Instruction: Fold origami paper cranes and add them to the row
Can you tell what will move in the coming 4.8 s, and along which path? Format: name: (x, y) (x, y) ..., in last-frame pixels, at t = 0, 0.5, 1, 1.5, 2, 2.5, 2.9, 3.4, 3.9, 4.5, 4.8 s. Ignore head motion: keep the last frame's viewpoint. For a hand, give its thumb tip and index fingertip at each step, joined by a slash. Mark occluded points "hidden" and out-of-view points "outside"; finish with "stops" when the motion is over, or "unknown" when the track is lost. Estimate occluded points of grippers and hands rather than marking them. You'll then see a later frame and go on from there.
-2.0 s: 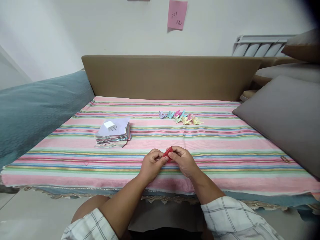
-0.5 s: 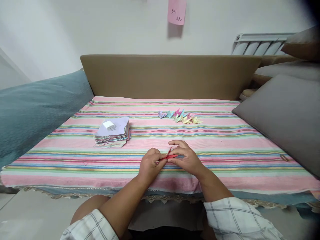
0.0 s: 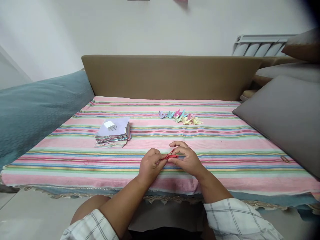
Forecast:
left hand: (167, 158)/(168, 156) (167, 159)/(168, 156) (169, 160)/(167, 160) (170, 161)/(168, 162) (170, 161)/(169, 162) (171, 162)/(169, 163) (172, 163)/(171, 162) (169, 162)/(170, 161) (171, 164)/(171, 164) stops
right hand: (169, 159)/(170, 157) (170, 158)/(170, 157) (169, 161)/(169, 157) (170, 159)/(168, 158) (170, 157)/(169, 157) (172, 156)/(172, 161) (171, 154)/(169, 157) (177, 150)/(172, 160) (175, 162)/(170, 161) (173, 160)/(169, 160) (172, 163)/(170, 162)

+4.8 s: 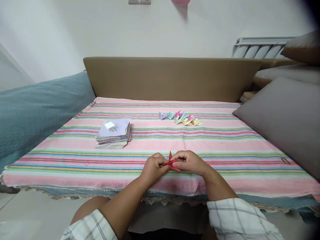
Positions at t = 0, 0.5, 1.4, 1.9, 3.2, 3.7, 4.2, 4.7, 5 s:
red origami paper crane: (171, 162) (171, 162) (169, 158) (170, 159) (168, 157) (167, 158) (168, 159) (167, 156) (166, 155)
left hand: (171, 166)/(171, 166) (172, 166)/(171, 167) (171, 160)/(168, 163) (172, 162)/(168, 164) (172, 162)/(168, 164) (172, 165)/(167, 166) (172, 164)/(170, 166) (172, 161)/(167, 165) (171, 159)/(168, 161)
right hand: (172, 164)/(170, 163) (171, 163)/(169, 165) (173, 157)/(169, 153) (172, 156)/(170, 158) (169, 156)/(171, 160) (171, 156)/(169, 159) (170, 155)/(168, 158) (170, 152)/(169, 156) (173, 148)/(169, 149)

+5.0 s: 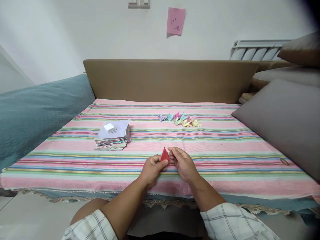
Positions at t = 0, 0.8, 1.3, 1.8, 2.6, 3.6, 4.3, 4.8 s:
red origami paper crane: (165, 157) (163, 161) (162, 160) (160, 159) (161, 160) (162, 154) (166, 163) (166, 164)
left hand: (170, 160)/(167, 163) (166, 158)/(163, 157) (163, 154)/(159, 160) (168, 159)/(165, 165) (162, 151)/(164, 158) (165, 155)/(162, 156) (166, 162)/(165, 165) (166, 163)/(165, 168)
right hand: (172, 150)/(168, 150) (165, 159)/(165, 162) (159, 165)/(160, 167) (159, 166)/(160, 171) (158, 166)/(160, 170) (164, 158)/(166, 162) (169, 159)/(167, 153) (170, 159)/(166, 154)

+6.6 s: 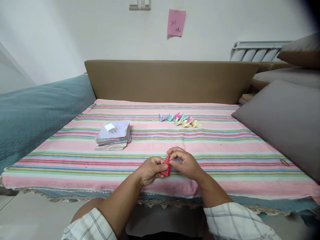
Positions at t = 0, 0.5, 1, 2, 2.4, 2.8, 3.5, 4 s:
red origami paper crane: (167, 166) (167, 167) (166, 165) (164, 160) (163, 159) (159, 157) stops
left hand: (169, 166)/(167, 167) (169, 166)/(166, 169) (169, 163)/(166, 166) (167, 158)/(164, 160) (165, 157)/(164, 158) (163, 155)/(163, 157) (163, 155)/(162, 158) (164, 154)/(160, 161)
right hand: (170, 161)/(171, 162) (170, 165)/(170, 163) (171, 162)/(168, 162) (170, 159)/(167, 160) (169, 161)/(166, 161) (163, 161)/(163, 158) (160, 162)/(162, 166) (159, 163)/(163, 167)

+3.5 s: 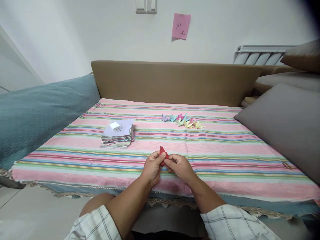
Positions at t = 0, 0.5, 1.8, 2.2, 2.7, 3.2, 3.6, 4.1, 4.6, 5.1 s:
left hand: (167, 153)/(165, 156) (168, 152)/(164, 159) (168, 158)/(162, 162) (169, 160)/(163, 162) (169, 156)/(165, 152) (164, 152)/(168, 157) (165, 151)/(165, 153) (165, 151)/(164, 156) (167, 152)/(167, 162) (165, 149)/(166, 161)
right hand: (163, 160)/(165, 164) (163, 161)/(166, 165) (171, 147)/(168, 151) (174, 148)/(171, 152) (170, 151)/(169, 150) (170, 151)/(169, 151) (168, 153)/(168, 152) (170, 150)/(166, 152) (169, 150)/(168, 160) (168, 150)/(166, 159)

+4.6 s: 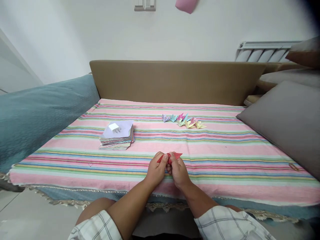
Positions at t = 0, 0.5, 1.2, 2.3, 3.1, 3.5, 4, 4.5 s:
red origami paper crane: (169, 158) (167, 157) (166, 156) (166, 157) (165, 154) (164, 154) (163, 147) (160, 152)
left hand: (169, 154)/(168, 165) (166, 152)/(167, 164) (161, 150)/(164, 163) (163, 150)/(165, 160) (155, 149)/(159, 155) (152, 148)/(156, 153) (157, 148)/(158, 152) (157, 148)/(159, 153)
right hand: (171, 152)/(169, 163) (169, 153)/(167, 162) (172, 150)/(172, 165) (171, 151)/(169, 162) (176, 149)/(173, 157) (176, 149)/(174, 156) (173, 151)/(171, 153) (166, 158)/(165, 162)

